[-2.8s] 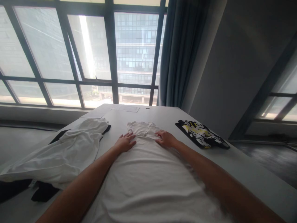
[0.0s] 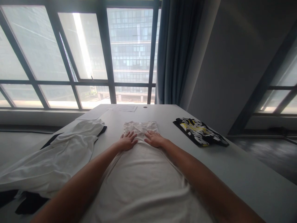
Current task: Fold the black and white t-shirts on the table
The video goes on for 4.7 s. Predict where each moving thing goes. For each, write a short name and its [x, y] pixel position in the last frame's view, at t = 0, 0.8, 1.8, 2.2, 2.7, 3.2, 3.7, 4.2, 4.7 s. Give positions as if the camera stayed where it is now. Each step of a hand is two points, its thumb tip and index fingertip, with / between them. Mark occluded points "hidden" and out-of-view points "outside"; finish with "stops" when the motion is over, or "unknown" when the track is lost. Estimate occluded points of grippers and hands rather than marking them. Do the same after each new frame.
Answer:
white t-shirt: [142, 161] [141, 150] [141, 150] [141, 156] [145, 160] [147, 159] [144, 158] [144, 162] [139, 161]
left hand: [138, 140]/[137, 134] [138, 141]/[134, 134] [118, 159]/[113, 155] [108, 171]/[108, 165] [118, 164]/[122, 158] [140, 181]/[137, 162] [122, 187]/[122, 185] [122, 198]/[119, 195] [116, 189]/[113, 195]
right hand: [144, 140]/[145, 133] [145, 144]/[148, 136] [166, 160]/[168, 153] [179, 168]/[177, 157] [174, 162]/[176, 158] [164, 169]/[165, 163] [170, 173]/[172, 162] [176, 181]/[174, 176] [160, 181]/[161, 174]

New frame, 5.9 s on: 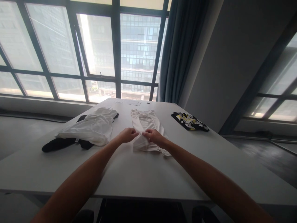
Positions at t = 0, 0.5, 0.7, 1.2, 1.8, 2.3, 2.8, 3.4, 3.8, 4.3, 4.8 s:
white t-shirt: [147, 127] [147, 129] [148, 131] [148, 130] [151, 131] [152, 132] [149, 131] [145, 132] stops
left hand: [139, 133]/[135, 137] [148, 142]/[144, 131] [141, 142]/[141, 133] [136, 156]/[139, 149] [143, 157]/[145, 153] [138, 151]/[139, 152] [140, 118]/[138, 117] [135, 133]/[134, 131] [133, 126]/[136, 125] [142, 133]/[143, 129] [140, 134]/[136, 128]
right hand: [142, 133]/[145, 136] [142, 130]/[144, 126] [143, 130]/[143, 129] [149, 146]/[148, 145] [169, 154]/[165, 152] [173, 151]/[170, 152] unknown

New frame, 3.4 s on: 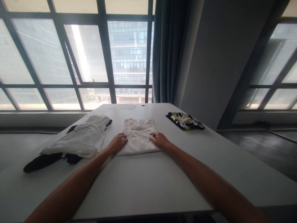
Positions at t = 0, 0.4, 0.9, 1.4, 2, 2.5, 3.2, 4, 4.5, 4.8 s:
white t-shirt: [138, 137] [140, 138] [140, 136] [139, 137] [138, 137] [139, 136] [139, 135] [143, 141] [143, 145] [143, 145]
left hand: [127, 140]/[127, 137] [124, 133]/[128, 131] [135, 139]/[135, 134] [132, 140]/[129, 134] [124, 154]/[128, 145] [124, 149]/[126, 146] [124, 141]/[121, 144] [124, 129]/[123, 131] [141, 144]/[141, 139] [132, 139]/[129, 135]
right hand: [150, 139]/[150, 135] [152, 135]/[150, 130] [146, 139]/[148, 132] [149, 136]/[151, 130] [156, 156]/[151, 142] [158, 154]/[153, 147] [158, 145]/[156, 144] [161, 121]/[160, 122] [146, 141]/[147, 135] [154, 137]/[157, 134]

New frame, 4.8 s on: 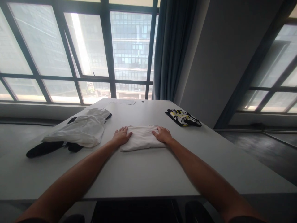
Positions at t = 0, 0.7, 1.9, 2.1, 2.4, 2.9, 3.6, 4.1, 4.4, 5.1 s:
white t-shirt: [142, 138] [146, 137] [139, 134] [149, 113] [172, 94] [175, 101] [179, 114] stops
white t-shirt: [82, 128] [82, 128] [82, 128] [82, 128] [82, 128] [82, 128] [83, 125] [108, 131] [113, 133] [133, 128]
left hand: [131, 132]/[128, 128] [129, 128]/[129, 123] [129, 132]/[124, 127] [130, 133]/[126, 128] [130, 134]/[127, 129] [127, 132]/[126, 129] [106, 123]/[107, 122] [133, 134]/[133, 136] [114, 130]/[113, 128] [137, 144]/[138, 141]
right hand: [153, 131]/[156, 128] [153, 128]/[154, 125] [154, 125]/[155, 123] [158, 102]/[159, 100] [178, 90]/[180, 88] unknown

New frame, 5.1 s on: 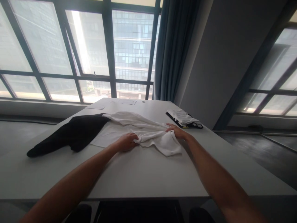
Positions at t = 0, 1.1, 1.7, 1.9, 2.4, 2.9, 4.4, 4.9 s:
white t-shirt: [135, 129] [130, 132] [129, 132] [131, 131] [132, 130] [132, 131] [138, 120] [139, 118]
left hand: [139, 145]/[139, 142] [130, 135]/[129, 136] [126, 125]/[124, 127] [123, 124]/[121, 126] [123, 123]/[121, 124] [119, 120]/[116, 122] unknown
right hand: [168, 134]/[166, 133] [144, 143]/[146, 144] [145, 143]/[147, 143] [159, 126]/[160, 128] [168, 125]/[170, 125] [180, 116]/[183, 120] [189, 96]/[190, 97] [148, 135]/[145, 128]

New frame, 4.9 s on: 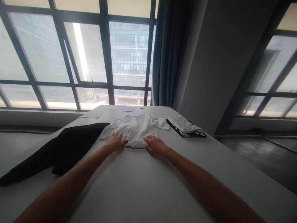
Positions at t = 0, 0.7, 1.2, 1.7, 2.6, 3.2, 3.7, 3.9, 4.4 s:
white t-shirt: [135, 129] [136, 131] [136, 136] [140, 142] [141, 148] [143, 154] [145, 159] [144, 157] [145, 161]
left hand: [127, 140]/[122, 134] [113, 129]/[114, 135] unknown
right hand: [146, 148]/[143, 140] [157, 131]/[156, 133] [154, 145]/[155, 136] [181, 135]/[180, 137] [180, 156]/[182, 154] [186, 166]/[188, 164] [193, 172]/[193, 163] [193, 170]/[199, 168] [204, 181]/[209, 180]

